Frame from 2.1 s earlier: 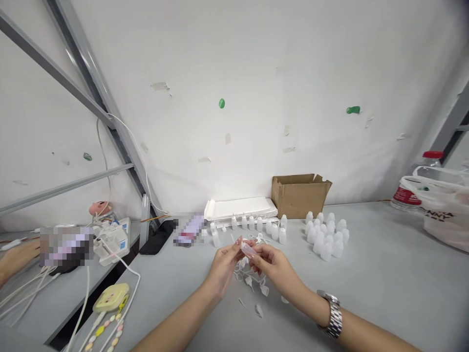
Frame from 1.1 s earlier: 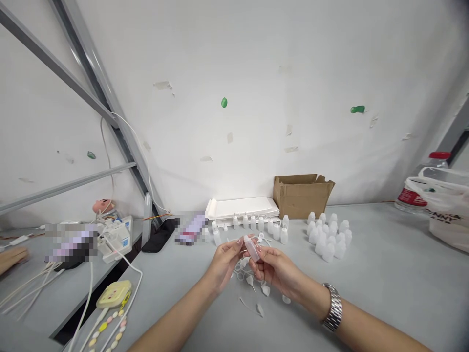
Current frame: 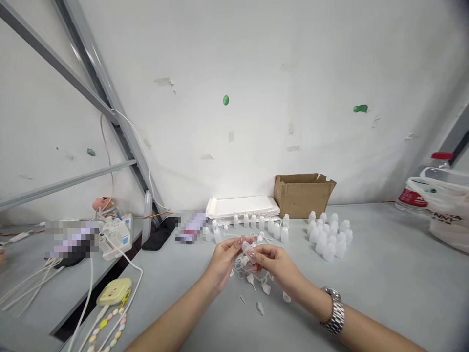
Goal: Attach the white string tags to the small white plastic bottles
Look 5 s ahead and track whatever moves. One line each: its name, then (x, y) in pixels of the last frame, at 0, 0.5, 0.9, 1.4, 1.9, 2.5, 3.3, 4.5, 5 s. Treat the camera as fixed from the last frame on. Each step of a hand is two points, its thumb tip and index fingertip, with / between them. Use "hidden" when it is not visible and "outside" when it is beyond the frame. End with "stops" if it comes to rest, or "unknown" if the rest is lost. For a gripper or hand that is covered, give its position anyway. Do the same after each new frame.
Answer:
small white plastic bottle: (248, 249) (249, 247) (249, 252) (251, 255) (250, 251) (260, 239) (259, 239) stops
white string tag with cap: (244, 243) (243, 235) (244, 242) (247, 244) (245, 243) (257, 229) stops
left hand: (244, 238)/(252, 241) (242, 236)/(254, 233) (244, 237)/(254, 243) (245, 239)/(255, 246) (244, 238)/(250, 240) (242, 246)/(239, 247) (246, 261)/(244, 257) (211, 236)/(209, 231) (201, 231)/(201, 226)
right hand: (250, 251)/(249, 258) (253, 249)/(251, 258) (251, 252)/(248, 262) (252, 251)/(250, 265) (253, 251)/(247, 256) (263, 240)/(256, 246) (263, 241)/(256, 247) stops

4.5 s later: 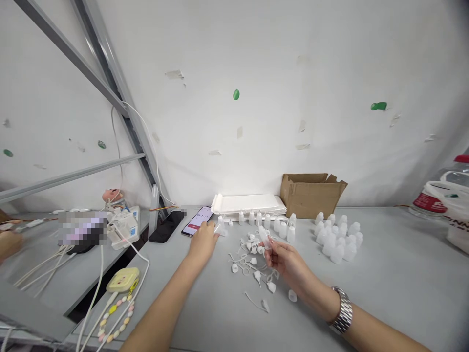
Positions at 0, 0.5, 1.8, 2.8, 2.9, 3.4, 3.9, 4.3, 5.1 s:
small white plastic bottle: (264, 237) (263, 237) (263, 236) (262, 235) (262, 235) (262, 235) (262, 235) (256, 242) (258, 247)
white string tag with cap: (261, 228) (260, 228) (261, 227) (259, 226) (259, 226) (259, 227) (259, 227) (248, 235) (250, 239)
left hand: (216, 232)/(214, 226) (206, 226)/(206, 221) (236, 234)/(236, 224) (236, 231)/(239, 230) (235, 232)/(239, 231) (234, 234)/(239, 227) (232, 236)/(235, 239) (244, 232)/(246, 231) (248, 236)/(246, 234)
right hand: (269, 241)/(263, 248) (268, 240)/(263, 249) (267, 238)/(267, 250) (267, 238)/(262, 248) (267, 238)/(263, 249) (267, 239)/(266, 250) (266, 239)/(265, 251) (259, 246)/(260, 253) (260, 256)/(261, 257)

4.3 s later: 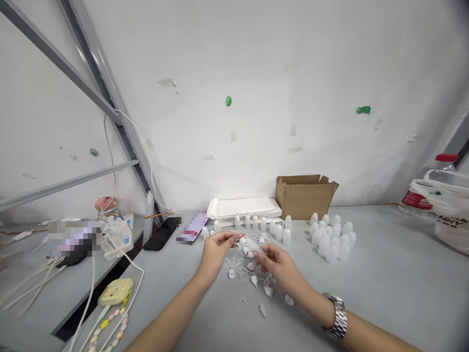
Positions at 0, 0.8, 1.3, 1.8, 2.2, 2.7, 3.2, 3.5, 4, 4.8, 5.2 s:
small white plastic bottle: (252, 245) (254, 251) (254, 250) (254, 253) (254, 249) (261, 246) (261, 241) (258, 246) stops
left hand: (240, 236)/(241, 235) (244, 240)/(242, 238) (245, 241)/(247, 243) (246, 241)/(253, 244) (245, 240)/(249, 237) (249, 243)/(253, 244) (240, 236)/(244, 237) (245, 242)/(249, 241) (248, 243)/(252, 241) (248, 242)/(252, 238) (246, 241)/(248, 236)
right hand: (254, 250)/(256, 256) (256, 260)/(257, 260) (261, 257)/(259, 258) (255, 257)/(259, 263) (257, 246)/(255, 257) (255, 249)/(257, 248) (261, 243)/(262, 241) (258, 249)/(260, 246) (258, 250)/(258, 258) (259, 246)/(258, 266) (256, 249)/(255, 255)

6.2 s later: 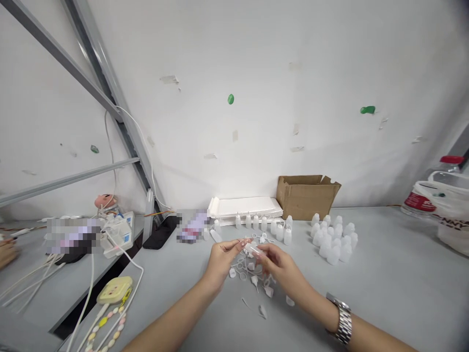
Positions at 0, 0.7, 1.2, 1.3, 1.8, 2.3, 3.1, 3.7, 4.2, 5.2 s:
small white plastic bottle: (254, 251) (253, 244) (257, 241) (257, 241) (259, 241) (258, 254) (260, 253) (260, 250) (268, 236) (261, 242)
white string tag with cap: (247, 244) (246, 240) (248, 241) (248, 242) (249, 239) (248, 249) (248, 249) (248, 247) (257, 232) (248, 239)
left hand: (246, 241)/(250, 239) (246, 238)/(252, 240) (255, 251)/(258, 256) (255, 252)/(258, 257) (254, 253)/(258, 262) (245, 243)/(252, 246) (250, 262)/(256, 271) (248, 259)/(252, 266) (248, 249)/(252, 250) (242, 238)/(245, 237)
right hand: (255, 252)/(256, 259) (259, 247)/(259, 257) (265, 247)/(263, 243) (266, 247)/(263, 243) (267, 248)/(265, 244) (265, 263)/(262, 255) (268, 263)/(266, 253) (270, 257)/(267, 249) (273, 244)/(273, 238) (269, 250)/(268, 242)

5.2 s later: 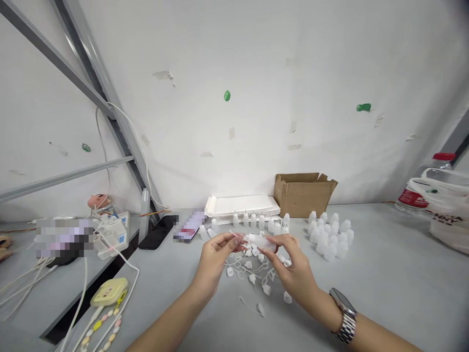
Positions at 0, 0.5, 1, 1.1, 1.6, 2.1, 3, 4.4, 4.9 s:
small white plastic bottle: (259, 241) (258, 243) (255, 248) (256, 248) (257, 248) (257, 250) (258, 247) (298, 236) (299, 237)
white string tag with cap: (245, 238) (244, 239) (242, 241) (242, 242) (243, 241) (243, 241) (247, 240) (299, 229) (300, 230)
left hand: (239, 237)/(242, 236) (233, 231)/(235, 230) (232, 231)/(238, 230) (233, 233)/(239, 231) (235, 234)/(240, 232) (235, 235)/(242, 234) (243, 239)/(249, 235) (243, 246)/(239, 229) (242, 251)/(248, 239)
right hand: (267, 249)/(266, 241) (266, 250)/(265, 243) (262, 257)/(261, 248) (262, 258)/(261, 250) (262, 256)/(262, 251) (260, 257)/(261, 253) (261, 254)/(259, 253) (297, 236)/(295, 236) (298, 225)/(301, 222)

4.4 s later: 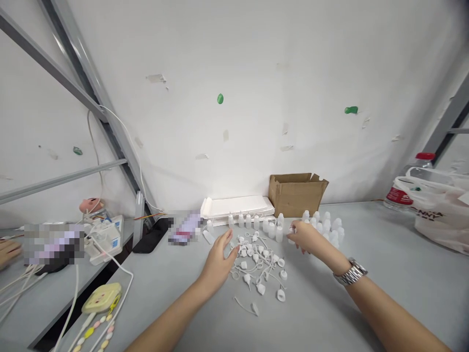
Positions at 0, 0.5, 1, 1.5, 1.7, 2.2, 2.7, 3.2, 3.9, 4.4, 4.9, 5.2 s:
small white plastic bottle: hidden hidden hidden hidden hidden (280, 244) (259, 259) (256, 248) (250, 251) (248, 253) (250, 250) (246, 250)
white string tag with cap: hidden hidden hidden hidden hidden hidden (230, 251) (235, 244) (240, 244) (241, 243) (243, 242) (240, 248)
left hand: (238, 246)/(234, 230) (237, 252)/(242, 240) (236, 254)/(241, 248) (234, 254)/(238, 253) (237, 253)/(237, 253) (229, 239)/(230, 242) (231, 262)/(227, 260) (236, 239)/(232, 240) (238, 240)/(237, 241) (242, 245)/(242, 245) (244, 244)/(243, 244) (249, 250)/(246, 245)
right hand: (290, 235)/(289, 235) (291, 224)/(294, 222) (312, 226)/(310, 226) (309, 229)/(310, 231) (309, 223)/(312, 228) (267, 244)/(270, 248) (258, 262)/(258, 264) (255, 253)/(261, 255) (250, 259)/(253, 259) (247, 260)/(250, 262) (252, 255)/(249, 252) (253, 257)/(249, 253)

